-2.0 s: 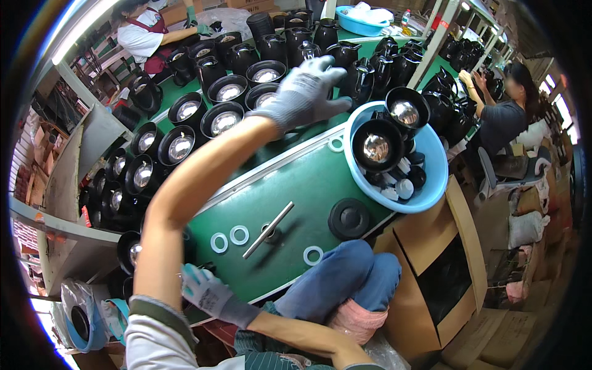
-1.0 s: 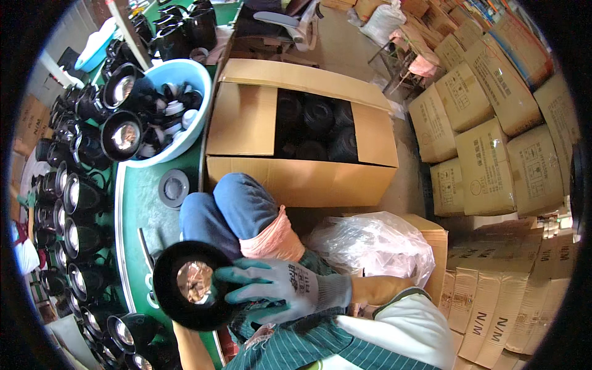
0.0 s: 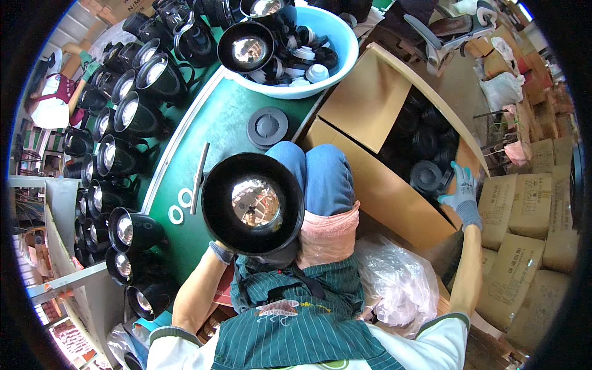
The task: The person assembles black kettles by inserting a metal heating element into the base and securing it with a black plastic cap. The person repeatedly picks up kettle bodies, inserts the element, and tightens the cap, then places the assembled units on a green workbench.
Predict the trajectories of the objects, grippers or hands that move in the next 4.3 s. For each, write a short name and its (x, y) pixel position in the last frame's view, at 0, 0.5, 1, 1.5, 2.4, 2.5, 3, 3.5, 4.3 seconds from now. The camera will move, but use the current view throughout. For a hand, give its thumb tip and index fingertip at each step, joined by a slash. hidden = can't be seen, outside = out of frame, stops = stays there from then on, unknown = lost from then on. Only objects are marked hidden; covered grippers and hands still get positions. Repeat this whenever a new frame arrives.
black kettle body: (253, 205) (260, 229) (270, 223) (270, 219) (266, 229) (258, 225) (253, 210) (274, 225) (353, 238)
black round base cap: (426, 176) (319, 229) (334, 221) (337, 221) (335, 212) (331, 217) (318, 199) (347, 210) hidden
left hand: (245, 204)/(255, 190) (249, 229)/(260, 215) (232, 206)/(239, 194) (224, 205)/(232, 193) (219, 229)/(222, 209) (215, 211)/(212, 190) (220, 216)/(212, 182) (221, 211)/(220, 190) (287, 304)/(294, 231)
right hand: (443, 201)/(454, 163) (329, 271)/(317, 186) (342, 246)/(341, 186) (340, 264)/(354, 191) (289, 232)/(305, 185) (296, 241)/(306, 186) (311, 249)/(324, 173) (347, 234)/(338, 188) (395, 196)/(358, 181)

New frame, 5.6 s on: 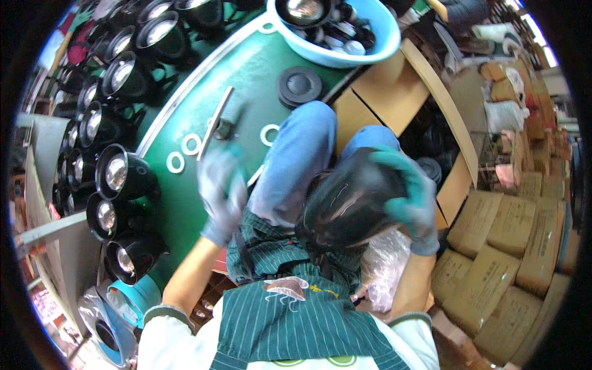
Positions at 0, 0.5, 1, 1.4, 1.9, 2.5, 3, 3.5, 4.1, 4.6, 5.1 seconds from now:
black kettle body: (350, 202) (311, 226) (311, 226) (311, 226) (311, 226) (311, 226) (311, 226) (311, 226) (311, 226) (314, 230) (275, 129)
metal T-handle wrench: (216, 124) (303, 140) (324, 180) (320, 181) (331, 174) (326, 187) (324, 205) (329, 195) (308, 136) (213, 118) (210, 122)
left hand: (246, 178)/(236, 159) (270, 168)/(279, 128) (299, 198)/(303, 170) (317, 145)/(335, 130) (382, 150)/(386, 128) (335, 210)/(320, 174) (320, 197)/(322, 177) (335, 182)/(326, 167) (288, 112)/(296, 105) (211, 133)/(197, 114) (247, 180)/(213, 128)
right hand: (388, 210)/(377, 156) (379, 191)/(375, 143) (369, 152)/(341, 173) (335, 275)/(346, 255) (267, 250)/(252, 222) (346, 145)/(342, 170) (370, 241)/(361, 243) (349, 270)/(362, 250) (359, 238)/(384, 174) (318, 270)/(326, 229) (348, 128)/(328, 106)

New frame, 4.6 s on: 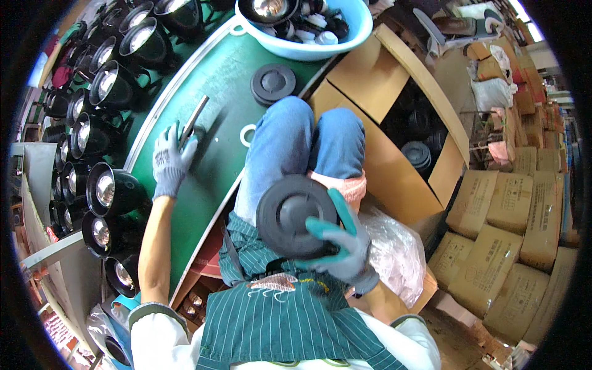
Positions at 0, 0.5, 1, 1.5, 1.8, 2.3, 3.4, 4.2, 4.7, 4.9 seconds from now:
black kettle body: (298, 227) (246, 129) (203, 50) (204, 56) (202, 32) (197, 10) (205, 5) stops
black kettle body: (180, 16) (180, 16) (180, 16) (188, 5) outside (90, 37) (250, 155) (262, 168) (265, 180) (260, 193)
black round base cap: (415, 154) (415, 154) (415, 154) (415, 154) (415, 154) (415, 154) (415, 154) (416, 154) (338, 177) (328, 195)
left hand: (192, 141)/(176, 123) (224, 183)/(187, 135) (193, 73)/(188, 48) (180, 3)/(185, 1) outside (65, 78)/(60, 59) (218, 185)/(213, 156) (261, 181)/(257, 149) (257, 201)/(264, 162) (246, 196)/(262, 171)
right hand: (307, 267)/(309, 225) (320, 120)/(299, 100) (206, 95)/(244, 51) (199, 85)/(235, 44) (185, 58)/(230, 28) (192, 38)/(224, 10) (330, 214)/(345, 172) (410, 168)/(414, 147) (329, 238)/(338, 165) (330, 247)/(329, 191)

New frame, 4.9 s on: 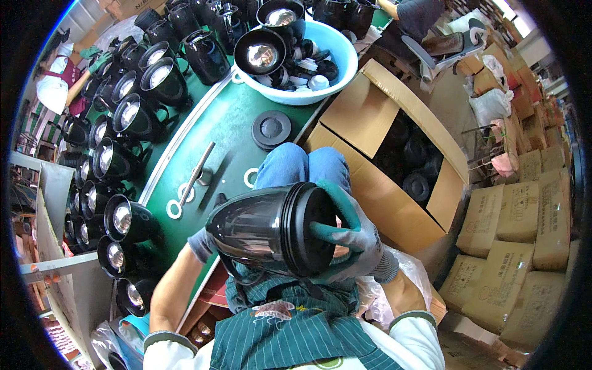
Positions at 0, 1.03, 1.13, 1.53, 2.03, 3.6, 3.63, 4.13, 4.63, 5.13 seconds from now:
black kettle body: (259, 229) (282, 218) (275, 223) (271, 214) (268, 221) (296, 245) stops
black round base cap: (311, 229) (342, 209) (341, 215) (328, 201) (330, 209) (298, 230) stops
metal T-handle wrench: (198, 174) (198, 174) (198, 174) (198, 174) (198, 174) (302, 211) (303, 211) (298, 217) (312, 240) (308, 216)
left hand: (248, 232)/(262, 210) (235, 206)/(239, 192) (225, 207)/(227, 194) (217, 212)/(222, 197) (217, 210)/(222, 195) (279, 226)/(293, 195) (285, 229)/(299, 196) (288, 222)/(290, 200) (368, 199)/(378, 205) (304, 209)/(311, 192)
right hand: (317, 274)/(309, 225) (318, 250)/(325, 178) (321, 251)/(318, 186) (318, 198)/(314, 170) (303, 230)/(301, 184) (365, 187)/(333, 163) (363, 184)/(333, 163) (372, 178)/(345, 224) (275, 305)/(275, 296) (361, 251)/(353, 267)

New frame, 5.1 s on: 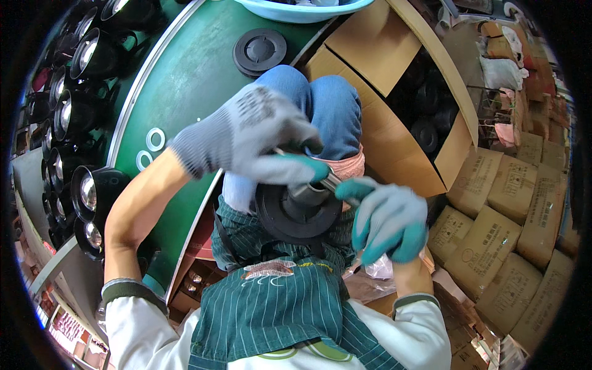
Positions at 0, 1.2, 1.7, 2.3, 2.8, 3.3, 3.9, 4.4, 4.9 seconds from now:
black kettle body: (296, 222) (296, 222) (274, 98) outside outside outside stops
black kettle body: (130, 11) (130, 11) (130, 11) (130, 11) (129, 0) outside (230, 160) (217, 167) (248, 161)
black round base cap: (298, 209) (298, 209) (375, 48) hidden hidden hidden hidden hidden hidden
black round base cap: hidden hidden hidden hidden hidden hidden (479, 156) (433, 133) (485, 140)
metal T-handle wrench: (316, 183) (259, 116) (165, 109) stops
left hand: (312, 175)/(319, 143) (200, 119)/(211, 99) (198, 166)/(169, 135) outside (138, 16)/(133, 0) (122, 18)/(124, 2) (162, 165)/(175, 138) (216, 155)/(205, 127) (245, 171)/(242, 139)
right hand: (391, 249)/(371, 257) (328, 223)/(346, 145) (387, 91)/(365, 53) (207, 2)/(186, 12) outside (154, 2)/outside (302, 247)/(312, 197) (407, 134)/(429, 126) (375, 195)/(409, 97)

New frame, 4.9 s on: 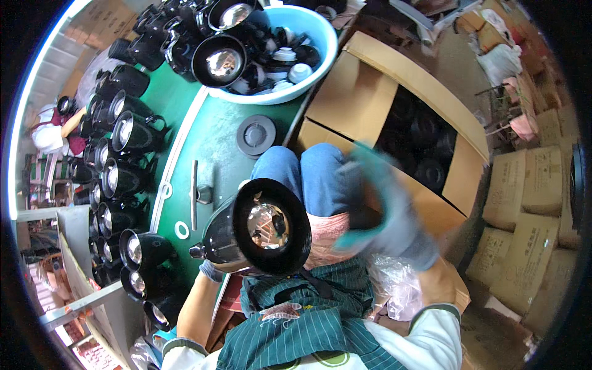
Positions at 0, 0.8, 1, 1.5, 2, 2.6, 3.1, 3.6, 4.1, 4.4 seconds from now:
black kettle body: (259, 229) (261, 259) (243, 232) (249, 229) (245, 242) (248, 229) (271, 251) (321, 257) (329, 248) (351, 263)
black round base cap: (359, 192) (288, 271) (270, 255) (291, 236) (265, 268) (302, 237) (335, 231) hidden hidden hidden
left hand: (255, 238)/(252, 212) (214, 248)/(215, 234) (207, 226)/(214, 211) (214, 215)/(215, 203) (216, 226)/(225, 212) (200, 219)/(203, 200) (231, 265)/(228, 233) (257, 319)/(259, 246) (297, 319)/(274, 294) (281, 324)/(284, 314)
right hand: (339, 248)/(357, 156) (293, 262)/(286, 197) (310, 295)/(292, 227) (308, 264)/(309, 200) (300, 310)/(280, 226) (306, 259)/(309, 186) (327, 225)/(311, 199) (343, 223)/(338, 199) (348, 224)/(337, 203) (363, 224)/(349, 207)

